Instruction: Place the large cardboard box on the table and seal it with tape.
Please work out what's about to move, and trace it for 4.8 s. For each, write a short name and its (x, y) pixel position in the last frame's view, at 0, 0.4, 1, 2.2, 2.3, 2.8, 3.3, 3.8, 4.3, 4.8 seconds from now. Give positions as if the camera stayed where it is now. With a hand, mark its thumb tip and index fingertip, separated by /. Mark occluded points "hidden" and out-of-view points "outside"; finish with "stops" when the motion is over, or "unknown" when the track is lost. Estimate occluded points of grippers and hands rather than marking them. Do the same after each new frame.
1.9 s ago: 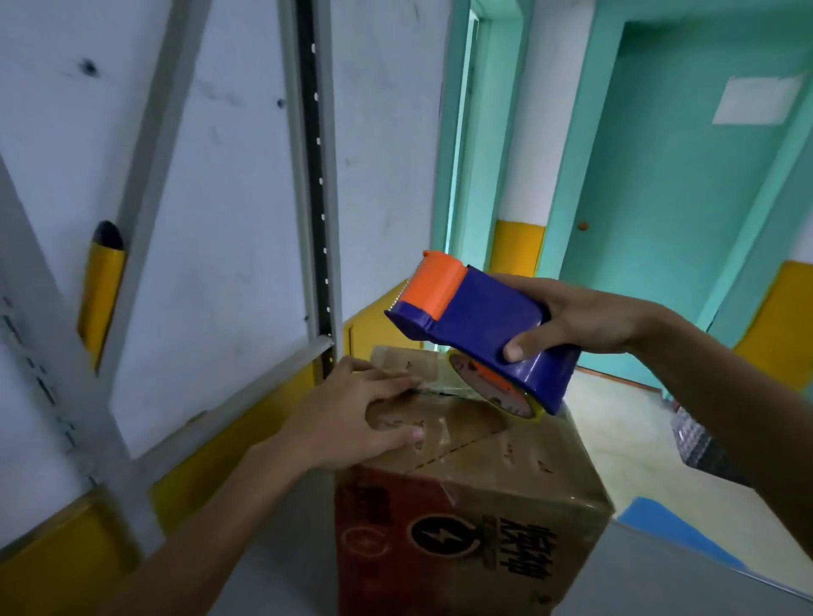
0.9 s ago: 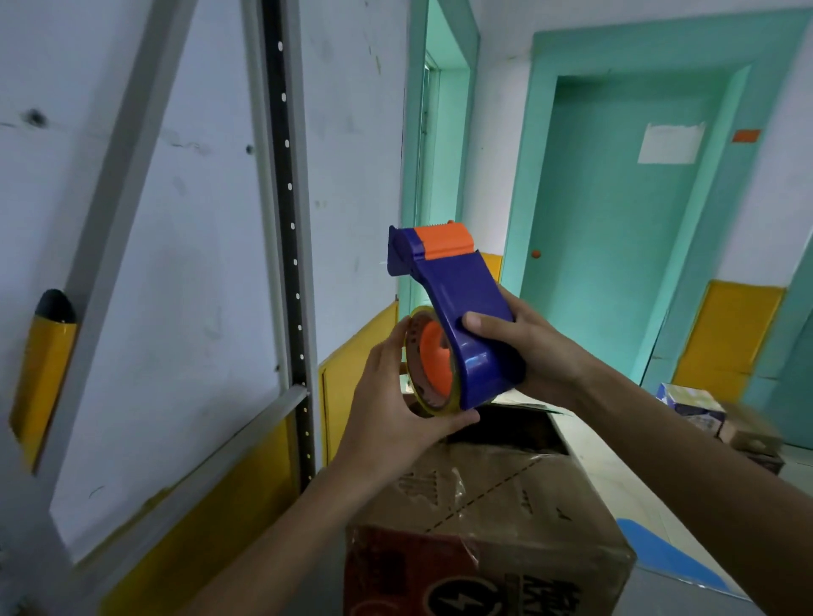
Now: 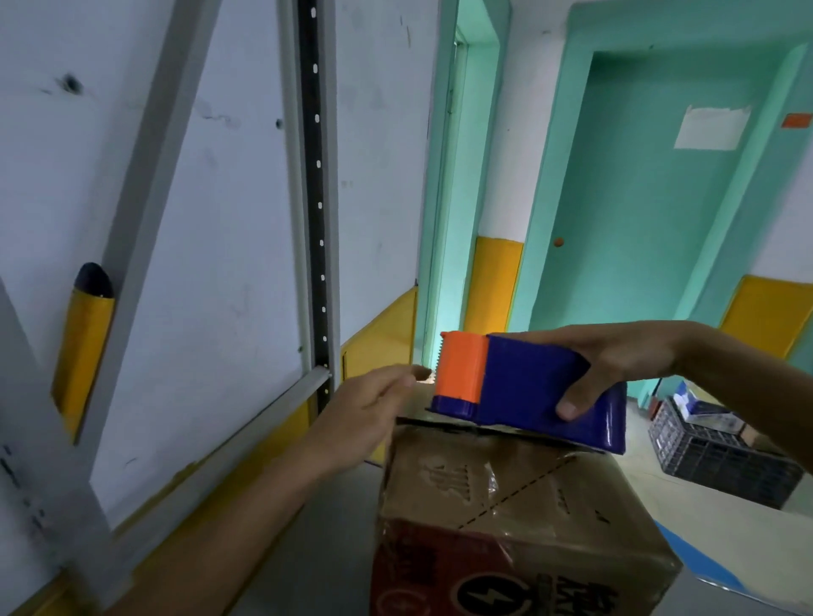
brown and red cardboard box: (514, 521) (514, 521) (514, 521) (514, 521) (514, 521) (518, 542) (519, 534) (555, 545) (562, 538) (552, 552)
blue and orange tape dispenser: (527, 387) (506, 372) (507, 334) (537, 406) (539, 406) (555, 393) (708, 416) (775, 485) (658, 573) (696, 465)
left hand: (414, 368)/(440, 367) (409, 334)/(431, 348) (385, 311)/(393, 320) (383, 462)/(388, 473) (383, 459)/(379, 466) (480, 519)/(460, 374) (477, 516)/(437, 389) (496, 508)/(457, 391) (499, 491)/(464, 393) (695, 492)/(579, 477)
right hand: (569, 416)/(489, 366) (547, 399)/(466, 349) (549, 354)/(472, 326) (523, 399)/(509, 405) (522, 400)/(507, 405) (548, 389)/(521, 398) (702, 412)/(645, 392) (768, 489)/(717, 473) (620, 574)/(594, 546) (664, 460)/(639, 419)

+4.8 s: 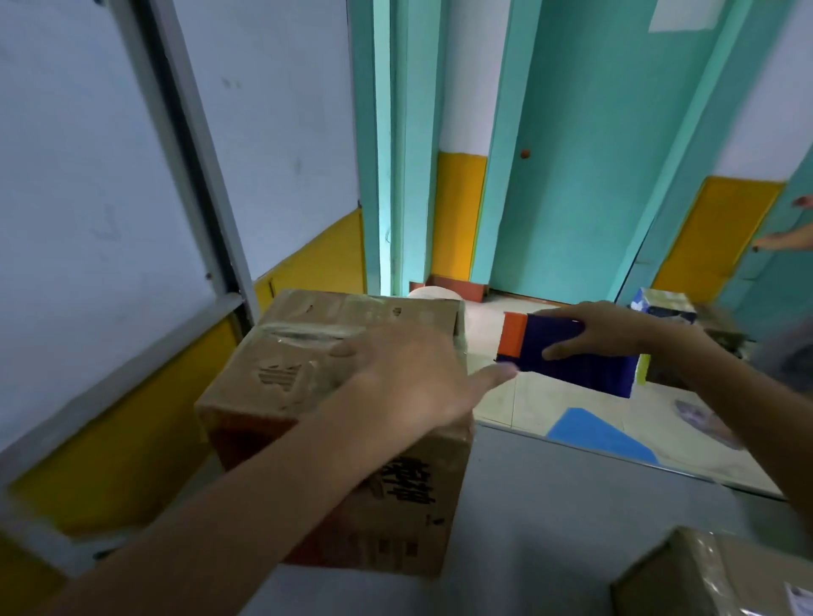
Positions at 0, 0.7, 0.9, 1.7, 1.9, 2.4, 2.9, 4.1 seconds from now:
brown and red cardboard box: (343, 425) (365, 349) (330, 352) (343, 384) (323, 402) (323, 402) (323, 402) (381, 389)
blue and orange tape dispenser: (569, 351) (514, 301) (474, 303) (452, 299) (427, 287) (353, 261) (352, 261) (441, 327)
left hand: (513, 366)/(430, 366) (462, 372)/(432, 279) (439, 364)/(405, 272) (322, 360)/(326, 314) (341, 377)/(309, 293) (417, 340)/(366, 256) (351, 309)/(363, 254) (325, 371)/(315, 299)
right hand: (538, 349)/(528, 314) (516, 301)/(491, 277) (478, 313)/(454, 273) (482, 329)/(436, 281) (446, 314)/(414, 269) (345, 319)/(350, 229) (347, 308)/(348, 213) (456, 343)/(417, 317)

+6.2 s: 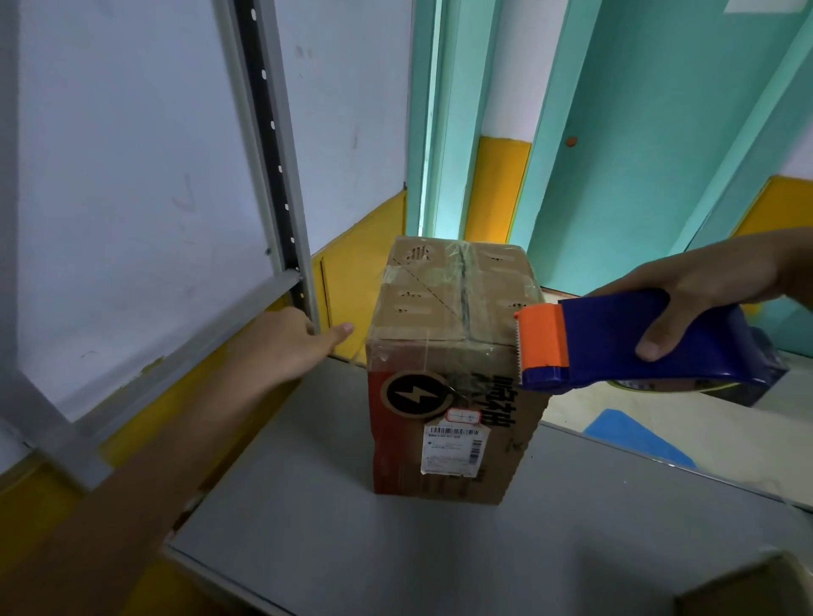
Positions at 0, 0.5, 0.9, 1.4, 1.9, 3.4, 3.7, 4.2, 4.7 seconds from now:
brown and red cardboard box: (451, 375) (452, 369) (447, 367) (449, 368) (449, 371) (472, 358) (471, 357) (464, 358) (477, 360)
blue and orange tape dispenser: hidden hidden hidden (658, 391) (669, 403) (624, 557) (624, 557) (624, 557) (625, 564)

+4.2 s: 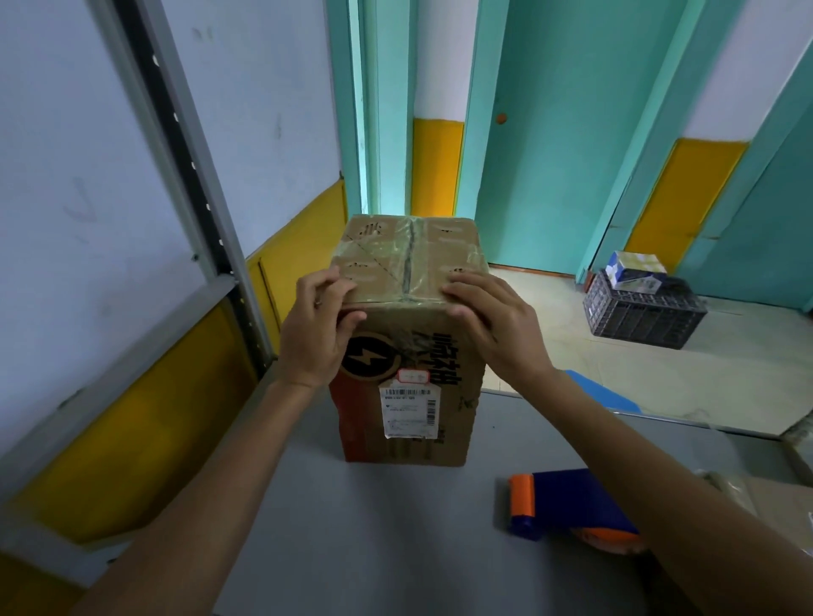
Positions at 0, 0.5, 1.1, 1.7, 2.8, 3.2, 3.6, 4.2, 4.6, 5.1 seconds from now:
brown and red cardboard box: (409, 340) (416, 340) (413, 337) (396, 351) (398, 369) stops
blue and orange tape dispenser: (572, 508) (584, 509) (575, 491) (615, 419) (633, 377) (516, 392) (504, 404) (529, 423) (504, 439) (551, 407)
left hand: (363, 295)/(349, 273) (448, 291)/(434, 259) (475, 324)/(464, 288) (351, 298)/(354, 276) (373, 316)/(381, 310) (550, 434)/(529, 416) (489, 407)/(504, 436) (506, 411)/(477, 387) (424, 453)/(426, 401) (323, 524)/(356, 514)
right hand: (449, 296)/(440, 279) (548, 499)/(549, 459) (552, 496)/(546, 475) (601, 426)/(559, 399) (612, 285)/(511, 293) (541, 334)/(465, 322) (530, 376)/(461, 353) (539, 381)/(468, 365) (531, 441)/(460, 400) (572, 387)/(499, 379)

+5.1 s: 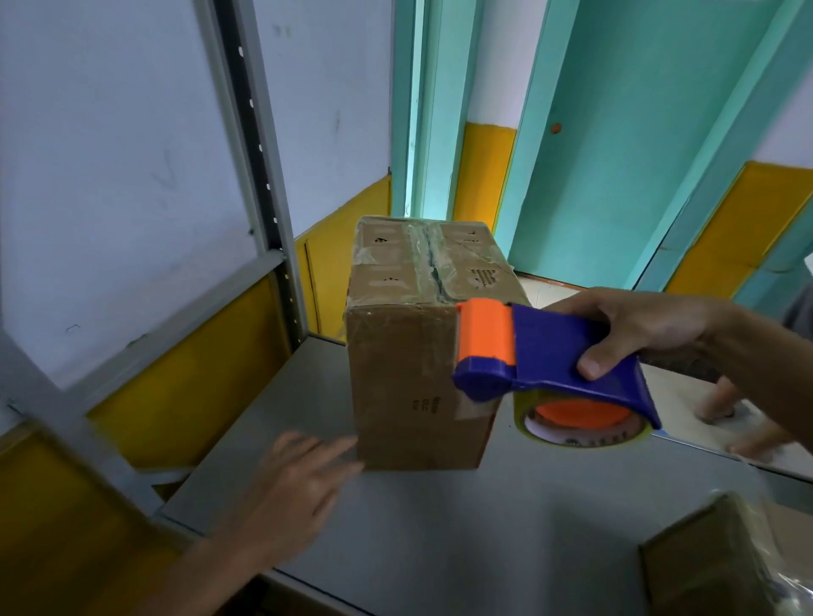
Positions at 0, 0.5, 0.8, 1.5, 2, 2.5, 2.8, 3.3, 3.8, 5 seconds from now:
blue and orange tape dispenser: (555, 366) (473, 352) (476, 340) (509, 353) (534, 358) (526, 280) (469, 322) (499, 254) (478, 231) (604, 250)
left hand: (339, 477)/(369, 473) (413, 309)/(386, 288) (477, 423)/(493, 424) (476, 434)/(478, 428) (420, 388)/(432, 382) (401, 299)/(414, 314) (381, 315)/(374, 327) (307, 279)/(308, 285) (331, 305)/(326, 316) (397, 272)/(393, 251)
right hand: (582, 366)/(516, 360) (534, 355)/(472, 348) (533, 350)/(468, 345) (527, 372)/(471, 361) (541, 386)/(495, 369) (554, 341)/(497, 311) (518, 365)/(472, 332) (562, 319)/(512, 295) (575, 266)/(536, 277) (606, 304)/(575, 298)

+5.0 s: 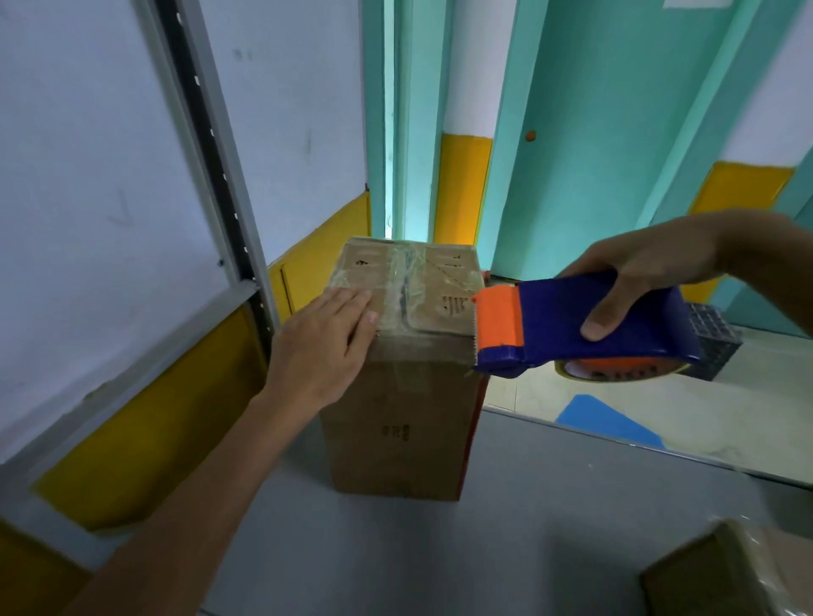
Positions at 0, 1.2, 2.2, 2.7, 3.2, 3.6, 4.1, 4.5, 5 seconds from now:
brown and red cardboard box: (404, 368) (402, 348) (406, 358) (403, 358) (391, 359) (388, 359) (411, 405) (491, 538) (491, 538)
blue and orange tape dispenser: (584, 326) (552, 436) (561, 530) stops
left hand: (371, 311)/(367, 284) (352, 301)/(352, 276) (336, 304)/(346, 287) (356, 320)/(342, 295) (311, 275)/(347, 279) (321, 282)/(346, 287) (391, 280)/(391, 282) (665, 396)/(637, 330) (518, 449)/(475, 369)
right hand: (591, 343)/(559, 330) (538, 452)/(510, 416) (525, 475)/(525, 424) (447, 328)/(459, 298) (473, 287)/(454, 298) (485, 287)/(458, 295) (503, 293)/(500, 292) outside (659, 517)/(671, 427)

